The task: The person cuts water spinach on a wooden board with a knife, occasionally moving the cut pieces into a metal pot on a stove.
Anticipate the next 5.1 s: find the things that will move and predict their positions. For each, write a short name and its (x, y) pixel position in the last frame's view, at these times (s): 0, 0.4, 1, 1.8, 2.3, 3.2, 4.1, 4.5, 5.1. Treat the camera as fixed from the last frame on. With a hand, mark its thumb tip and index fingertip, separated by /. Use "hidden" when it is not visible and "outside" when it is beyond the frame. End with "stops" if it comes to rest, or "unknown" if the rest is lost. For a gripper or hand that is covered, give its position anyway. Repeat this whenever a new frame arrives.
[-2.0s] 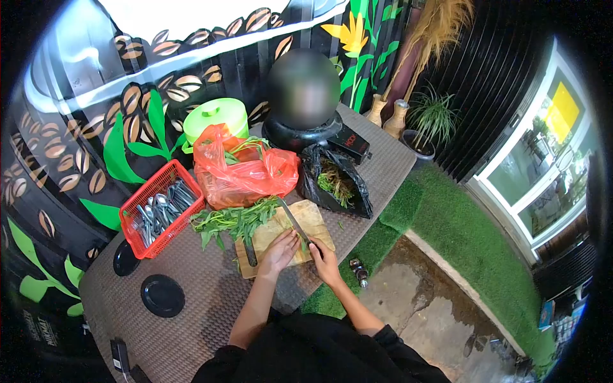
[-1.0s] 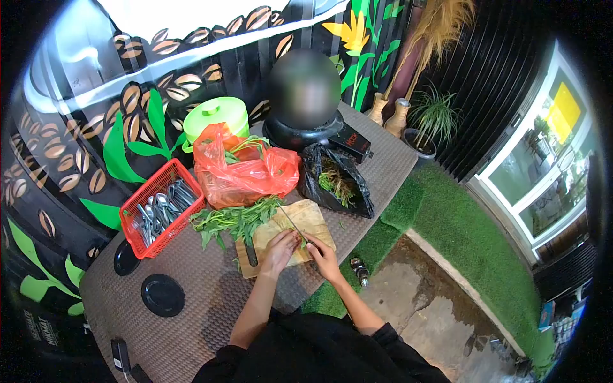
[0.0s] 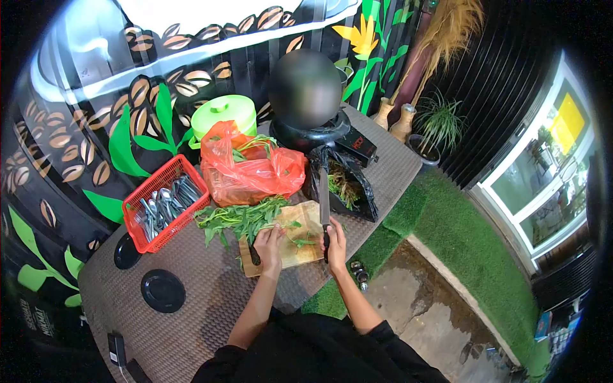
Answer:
black-handled kitchen knife: (325, 216) (298, 225) (299, 228) (310, 227) (312, 229) (326, 230) (320, 234) (329, 229) (341, 228)
water spinach sprig: (298, 239) (300, 240) (299, 240) (300, 243) (302, 245) (310, 240) (306, 239) (315, 236) (320, 231)
left hand: (277, 224)/(275, 226) (291, 227)/(290, 228) (291, 227)/(288, 227) (306, 240)/(305, 237) (305, 240)/(307, 237) (318, 235)/(319, 231) (314, 235)/(310, 223) (326, 235)/(320, 219) (327, 231)/(328, 225)
right hand: (326, 225)/(324, 216) (306, 240)/(305, 228) (308, 234)/(309, 236) (320, 232)/(312, 236) (321, 235)/(316, 242) (337, 237)/(328, 238) (332, 243)/(323, 241) (341, 239)/(331, 232) (349, 240)/(339, 232)

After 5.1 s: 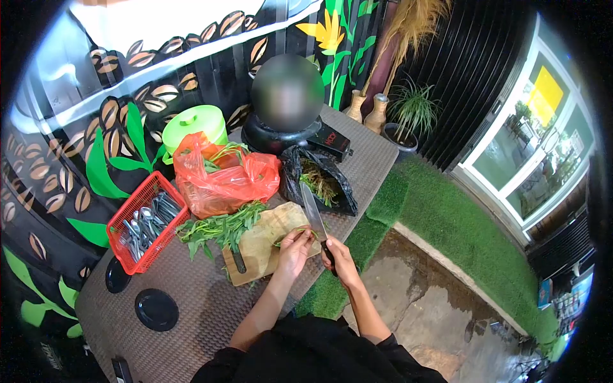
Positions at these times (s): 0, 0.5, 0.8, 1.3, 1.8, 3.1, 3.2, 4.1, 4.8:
black-handled kitchen knife: (319, 227) (314, 226) (320, 228) (317, 229) (312, 230) (285, 255) (295, 252) (308, 253) (309, 249)
water spinach sprig: (299, 233) (299, 235) (307, 235) (307, 238) (307, 244) (275, 247) stops
left hand: (305, 231)/(306, 225) (307, 234)/(309, 227) (304, 231)/(306, 225) (303, 233)/(305, 228) (307, 238)/(310, 236) (269, 237)/(268, 233) (273, 238)/(271, 234) (292, 244)/(293, 241) (295, 244)/(298, 239)
right hand: (328, 238)/(318, 231) (326, 241)/(317, 230) (330, 239)/(319, 233) (326, 241)/(317, 232) (322, 242)/(319, 236) (292, 266)/(298, 258) (300, 263)/(305, 256) (312, 266)/(318, 259) (314, 263)/(320, 255)

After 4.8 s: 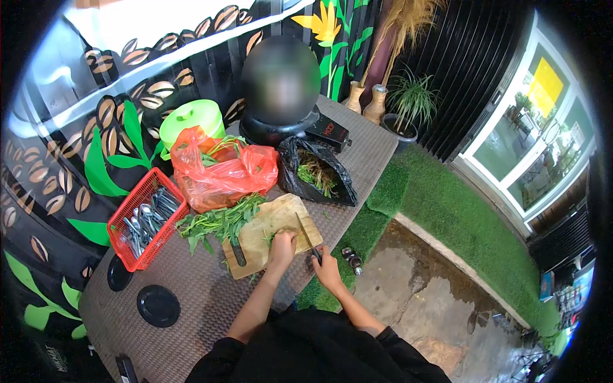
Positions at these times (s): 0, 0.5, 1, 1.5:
right hand: (314, 254)/(320, 246) (312, 252)/(317, 247) (310, 243)/(318, 241) (305, 245)/(311, 241)

